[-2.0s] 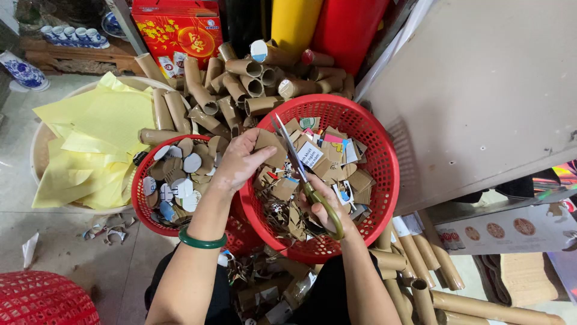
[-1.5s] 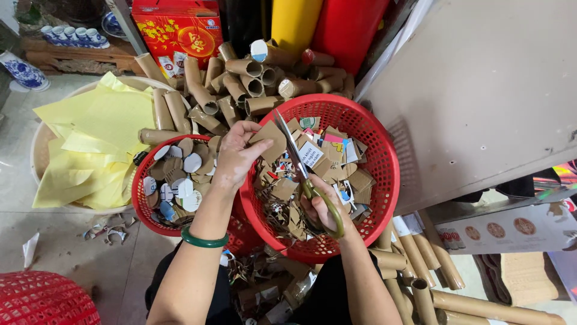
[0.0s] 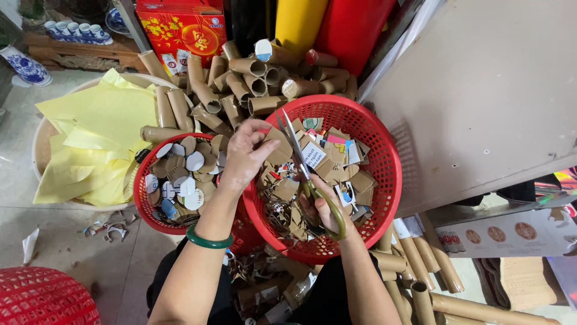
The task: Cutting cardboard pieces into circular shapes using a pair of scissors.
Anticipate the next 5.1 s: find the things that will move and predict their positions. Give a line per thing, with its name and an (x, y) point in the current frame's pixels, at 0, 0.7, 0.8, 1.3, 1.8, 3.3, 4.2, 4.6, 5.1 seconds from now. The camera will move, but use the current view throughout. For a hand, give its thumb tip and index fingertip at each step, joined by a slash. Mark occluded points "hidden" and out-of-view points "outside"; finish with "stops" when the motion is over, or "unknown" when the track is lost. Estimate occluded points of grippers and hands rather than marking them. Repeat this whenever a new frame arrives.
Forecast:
scissors with olive-gold handles: (308, 181) (305, 183) (304, 183) (306, 182) (308, 179) (309, 179) (310, 179) (354, 166) (358, 173)
brown cardboard piece: (277, 145) (272, 149) (271, 149) (277, 142) (274, 136) (279, 150) (261, 144) hidden hidden
left hand: (277, 143)/(271, 130) (278, 144)/(270, 134) (277, 144)/(267, 134) (283, 146)/(281, 132) (276, 143)/(272, 129) (277, 145)/(273, 138) (259, 134)/(246, 126) (254, 137)/(245, 123) (310, 159)/(323, 145)
right hand: (322, 205)/(295, 179) (324, 209)/(294, 175) (322, 205)/(291, 178) (323, 204)/(295, 178) (328, 197)/(296, 180) (332, 204)/(295, 178) (323, 198)/(299, 187) (372, 172)/(340, 164) (367, 180)/(344, 172)

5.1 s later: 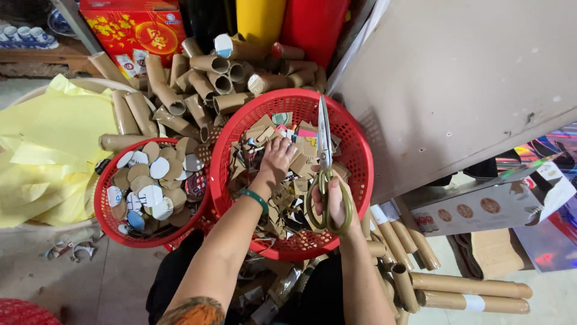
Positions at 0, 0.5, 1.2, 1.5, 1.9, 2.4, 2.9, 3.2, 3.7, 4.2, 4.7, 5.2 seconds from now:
scissors with olive-gold handles: (325, 170) (320, 168) (285, 180) (284, 175) (290, 177) (288, 178) (287, 177) (284, 179) (280, 181) stops
brown cardboard piece with white printed side: (281, 147) (282, 152) (258, 141) (257, 140) (256, 144) (246, 149) (247, 151) (246, 152) (238, 150) (238, 158) (247, 150) (246, 148)
left hand: (281, 158)/(293, 142) (289, 154)/(296, 148) (255, 142)/(250, 132) (256, 144)/(249, 132) (258, 147)/(256, 133) (248, 142)/(242, 128) (249, 144)/(238, 132) (247, 144)/(239, 139) (241, 136)/(240, 130) (247, 143)/(245, 140) (258, 147)/(252, 135) (262, 155)/(238, 136)
right hand: (334, 176)/(313, 169) (327, 174)/(307, 168) (294, 204)/(279, 171) (291, 197)/(275, 167) (308, 199)/(275, 169) (311, 202)/(277, 181) (309, 203)/(274, 177) (309, 204)/(274, 178) (298, 200)/(271, 188) (302, 204)/(266, 181) (312, 201)/(269, 171) (301, 211)/(270, 178)

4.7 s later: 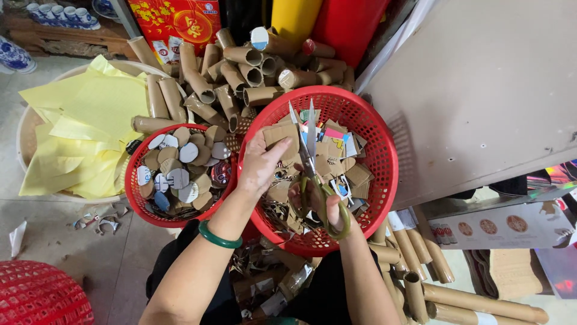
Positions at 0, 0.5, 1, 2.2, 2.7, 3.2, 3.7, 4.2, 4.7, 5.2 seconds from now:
scissors with olive-gold handles: (311, 174) (308, 177) (307, 174) (310, 173) (313, 171) (316, 172) (316, 172) (340, 163) stops
brown cardboard piece with white printed side: (281, 141) (279, 140) (275, 136) (283, 141) (288, 143) (283, 137) (282, 139) (217, 125) hidden hidden
brown cardboard piece with pale back: hidden hidden hidden hidden hidden hidden hidden hidden (277, 176) (285, 144)
left hand: (287, 140)/(282, 127) (290, 147)/(266, 127) (282, 138)/(276, 123) (286, 149)/(288, 130) (288, 150)/(292, 134) (279, 140)/(281, 127) (277, 140)/(276, 128) (212, 121)/(210, 113) (282, 189)/(293, 171) (281, 141)/(282, 135)
right hand: (341, 199)/(296, 165) (328, 207)/(296, 171) (324, 199)/(296, 176) (335, 197)/(297, 170) (337, 201)/(299, 166) (341, 197)/(303, 176) (341, 193)/(304, 179) (359, 174)/(325, 165) (346, 172)/(325, 164) (345, 173)/(324, 164)

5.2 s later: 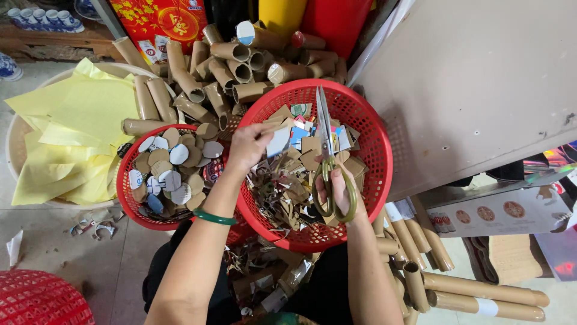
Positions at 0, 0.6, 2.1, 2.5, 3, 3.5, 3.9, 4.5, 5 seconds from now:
scissors with olive-gold handles: (328, 159) (305, 166) (304, 167) (304, 167) (306, 166) (300, 171) (299, 168) (306, 167) (306, 167)
brown cardboard piece with pale back: (278, 140) (275, 124) (276, 133) (273, 131) (276, 135) (270, 143) (268, 134) (275, 132) (280, 139)
left hand: (274, 138)/(274, 132) (269, 128)/(263, 116) (270, 135)/(269, 112) (265, 129)/(258, 115) (270, 131)/(270, 120) (268, 131)/(269, 125) (272, 130)/(261, 117) (278, 139)/(278, 126) (286, 146)/(286, 143)
right hand: (336, 167)/(316, 159) (318, 186)/(294, 163) (317, 191)/(293, 157) (322, 191)/(292, 170) (329, 192)/(291, 170) (324, 195)/(287, 168) (313, 188)/(288, 173) (326, 192)/(291, 172) (330, 192)/(291, 165)

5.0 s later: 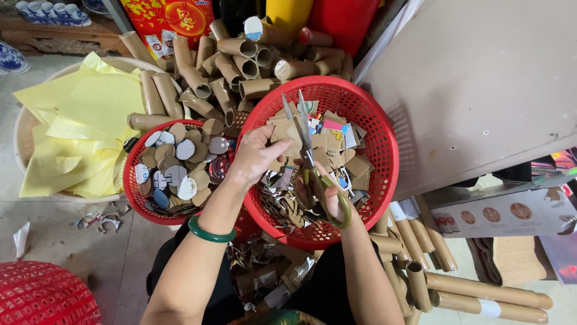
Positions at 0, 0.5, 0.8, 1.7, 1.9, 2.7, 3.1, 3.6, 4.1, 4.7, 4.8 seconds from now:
scissors with olive-gold handles: (312, 164) (313, 164) (312, 168) (312, 168) (314, 167) (327, 156) (328, 155) (308, 163) stops
left hand: (291, 144)/(292, 140) (280, 135)/(283, 125) (281, 142)/(283, 127) (278, 139)/(277, 134) (274, 130)/(270, 124) (284, 155)/(285, 152) (286, 138)/(281, 125) (285, 130)/(285, 121) (281, 130)/(281, 119) (279, 130)/(277, 114) (274, 125)/(267, 109)
right hand: (337, 191)/(296, 163) (340, 193)/(301, 171) (340, 192)/(296, 171) (339, 191)/(298, 173) (337, 189)/(302, 175) (335, 161)/(316, 158) (337, 163)/(317, 156) (319, 188)/(303, 151) (325, 186)/(297, 162) stops

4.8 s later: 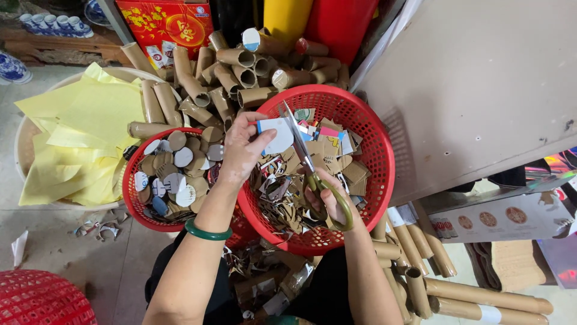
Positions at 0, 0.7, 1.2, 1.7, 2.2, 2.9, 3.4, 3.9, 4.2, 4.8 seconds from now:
white cardboard piece with blue stripe: (276, 135) (277, 137) (273, 140) (271, 149) (282, 137) (282, 140) (276, 136) (277, 142) (278, 146) (275, 147)
left hand: (275, 134)/(268, 119) (274, 132)/(264, 122) (272, 131)/(273, 121) (276, 139)/(272, 132) (284, 144)/(286, 136) (283, 146)/(283, 133) (273, 136)/(269, 127) (273, 138)/(269, 130) (275, 140)/(274, 133) (274, 136)/(268, 133)

